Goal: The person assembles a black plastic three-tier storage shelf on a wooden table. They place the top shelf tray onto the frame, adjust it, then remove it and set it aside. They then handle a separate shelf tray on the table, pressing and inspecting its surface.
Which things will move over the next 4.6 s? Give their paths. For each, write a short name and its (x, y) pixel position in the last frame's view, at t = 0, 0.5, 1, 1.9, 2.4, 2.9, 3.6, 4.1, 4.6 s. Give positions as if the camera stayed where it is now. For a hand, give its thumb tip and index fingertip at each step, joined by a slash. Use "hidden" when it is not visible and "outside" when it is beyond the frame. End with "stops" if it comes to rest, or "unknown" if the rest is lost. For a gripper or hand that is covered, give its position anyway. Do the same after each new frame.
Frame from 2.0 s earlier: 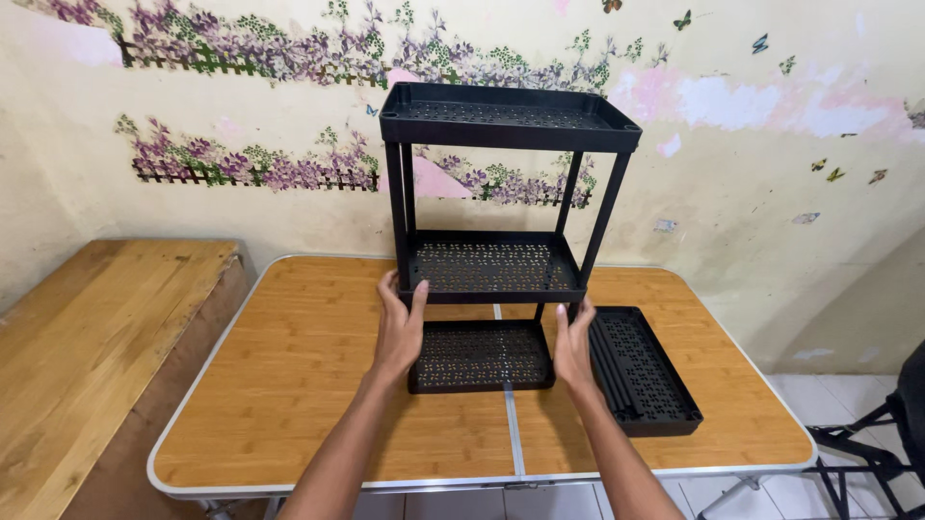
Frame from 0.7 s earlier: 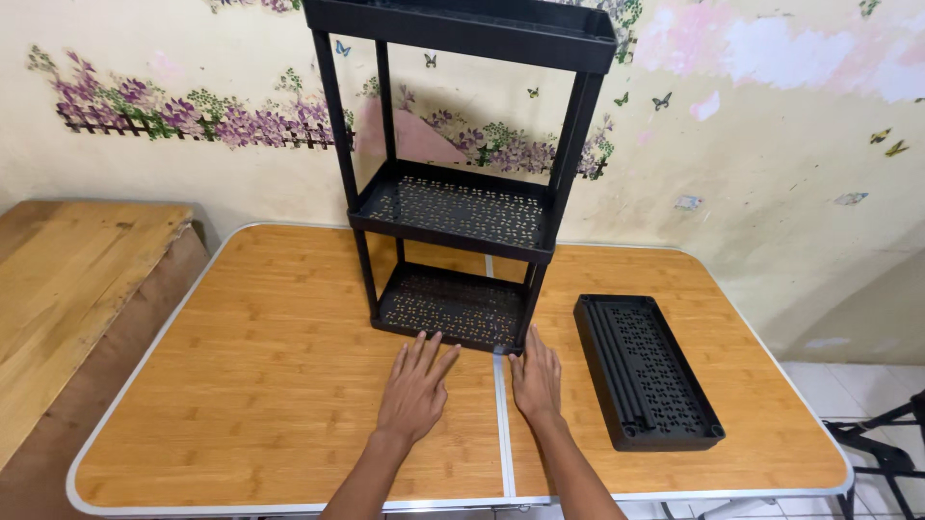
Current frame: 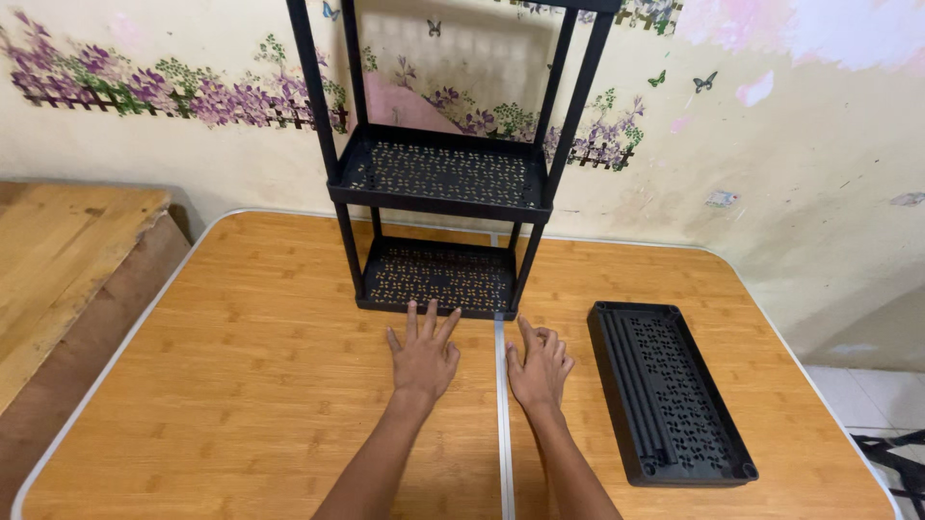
black perforated tray: (669, 391) (669, 391) (669, 391) (603, 359) (530, 366) (493, 368) (371, 381) (421, 391) (470, 392)
black perforated tray: (688, 481) (688, 481) (688, 481) (688, 481) (688, 481) (688, 481) (688, 481) (640, 422) (683, 412)
left hand: (450, 345)/(455, 310) (443, 326)/(444, 294) (506, 371)/(522, 327) (570, 398)/(586, 385) (513, 420)/(522, 408) (466, 431)/(478, 416) (353, 444)/(367, 430) (405, 449)/(416, 440) (459, 450)/(468, 439)
right hand: (510, 345)/(524, 320) (500, 361)/(519, 330) (587, 375)/(588, 339) (614, 435)/(589, 394) (565, 439)/(549, 409) (525, 448)/(507, 425) (495, 420)/(507, 364) (610, 439)/(590, 400) (650, 434)/(655, 410)

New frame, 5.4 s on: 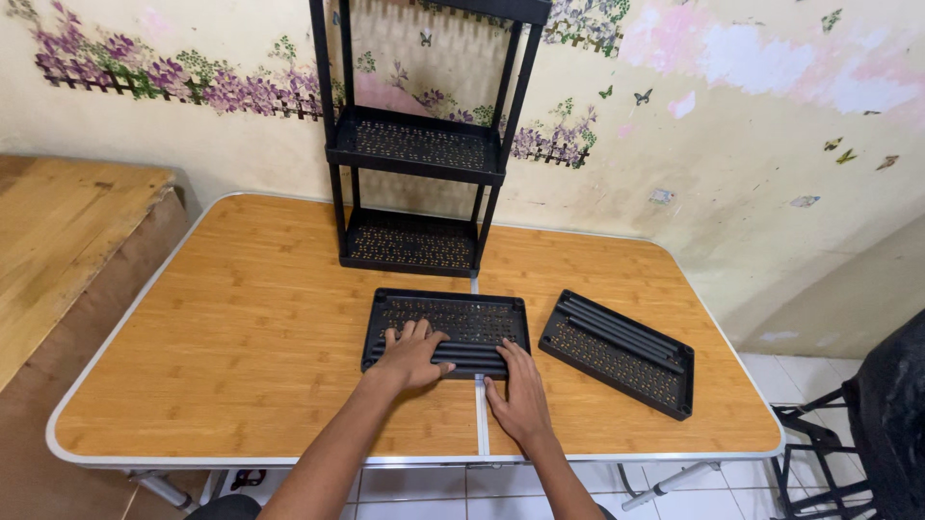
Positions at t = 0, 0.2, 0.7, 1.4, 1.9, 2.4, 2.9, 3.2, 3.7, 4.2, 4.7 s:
black perforated tray: (447, 332) (444, 338) (442, 340) (434, 348) (433, 346) (431, 348) (431, 348) (431, 348) (431, 348) (431, 348) (439, 335)
bundle of black rods: (441, 355) (441, 357) (441, 364) (441, 370) (443, 366) (468, 336) (579, 338) (612, 357) (603, 370) (589, 355) (614, 354)
left hand: (452, 371)/(444, 342) (456, 378)/(441, 342) (456, 378)/(435, 362) (461, 379)/(434, 374) (460, 380)/(441, 360) (477, 356)/(475, 328) (593, 357)/(596, 334) (620, 368)/(628, 353) (592, 366)/(619, 349) (566, 356)/(580, 335) (469, 380)/(472, 360)
right hand: (487, 379)/(500, 347) (488, 379)/(502, 348) (487, 380)/(500, 346) (483, 383)/(501, 347) (478, 388)/(506, 346) (509, 369)/(532, 330) (623, 372)/(627, 342) (651, 387)/(660, 369) (676, 405)/(668, 383) (618, 377)/(615, 352) (526, 373)/(519, 355)

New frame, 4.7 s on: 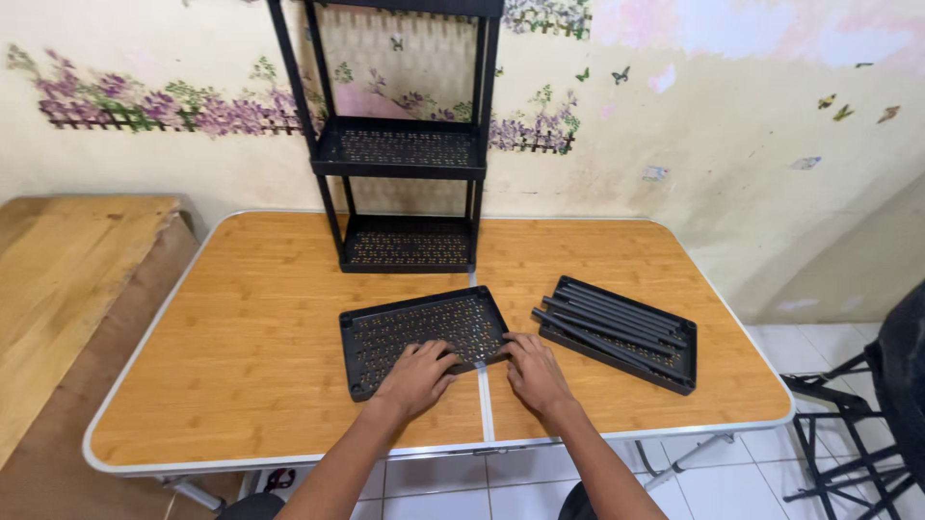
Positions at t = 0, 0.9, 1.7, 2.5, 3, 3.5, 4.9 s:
black perforated tray: (423, 339) (447, 356) (449, 374) (444, 371) (444, 374) (443, 379) (458, 367)
left hand: (454, 379)/(457, 360) (413, 330)/(413, 298) (443, 373)/(442, 348) (442, 367)/(447, 345) (419, 360)/(418, 335) (416, 365)/(413, 340) (427, 354)/(433, 329)
right hand: (509, 368)/(501, 351) (514, 300)/(515, 289) (496, 367)/(514, 342) (487, 368)/(499, 340) (487, 368)/(497, 341) (491, 370)/(496, 347) (493, 375)/(506, 348)

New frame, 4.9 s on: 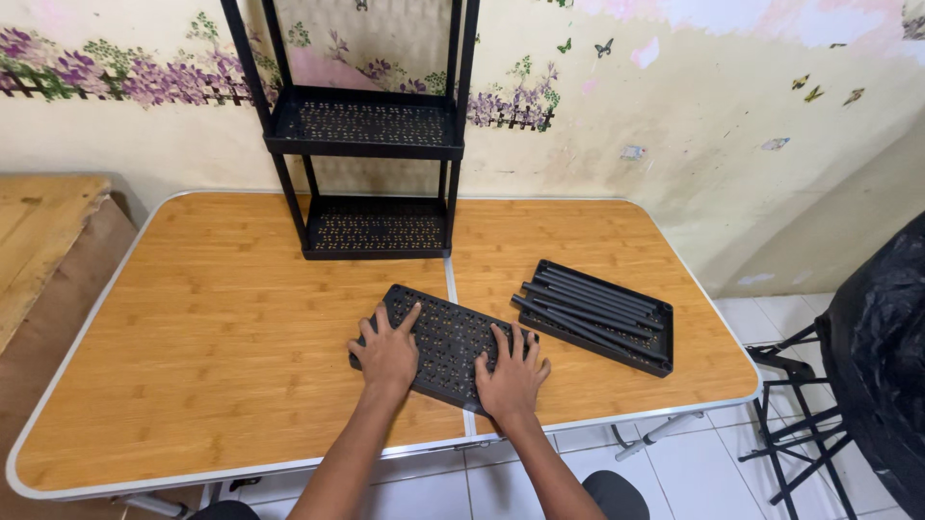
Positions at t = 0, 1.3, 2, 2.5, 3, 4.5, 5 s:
black perforated tray: (445, 350) (518, 339) (511, 334) (512, 334) (514, 334) (525, 343) (510, 327)
single black rod: hidden hidden hidden (585, 306) (586, 312) (481, 315) (477, 327)
left hand: (411, 337)/(418, 309) (497, 339)/(485, 312) (493, 334)/(492, 317) (493, 330)/(493, 313) (491, 327)/(493, 311) (482, 275)/(491, 275) (480, 271)/(481, 312)
right hand: (484, 358)/(497, 329) (531, 357)/(533, 330) (517, 352)/(527, 325) (558, 325)/(562, 303) (565, 307)/(579, 301) (551, 374)/(549, 342) (527, 357)/(533, 330)

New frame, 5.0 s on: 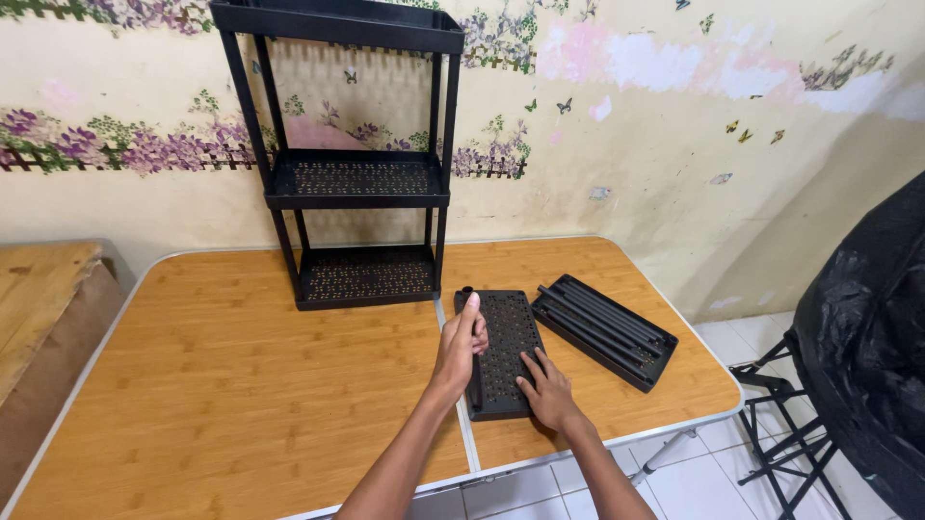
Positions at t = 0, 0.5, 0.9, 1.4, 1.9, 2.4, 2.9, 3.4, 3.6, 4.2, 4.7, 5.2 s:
single black rod: (473, 347) (478, 357) (485, 355) (487, 352) (486, 354) (486, 347) (488, 345) (484, 331) stops
left hand: (472, 296)/(475, 333) (492, 319)/(480, 358) (493, 321)/(491, 356) (492, 303)/(495, 339) (495, 306)/(489, 341) (492, 301)/(498, 334) (493, 298)/(487, 333) (486, 287)/(499, 322) (487, 288)/(495, 326) (492, 289)/(499, 319) (493, 288)/(497, 327) (488, 284)/(498, 313)
right hand: (520, 379)/(524, 354) (519, 382)/(524, 356) (512, 387)/(524, 357) (509, 387)/(522, 356) (507, 385)/(520, 353) (506, 383)/(519, 353) (504, 402)/(523, 358) stops

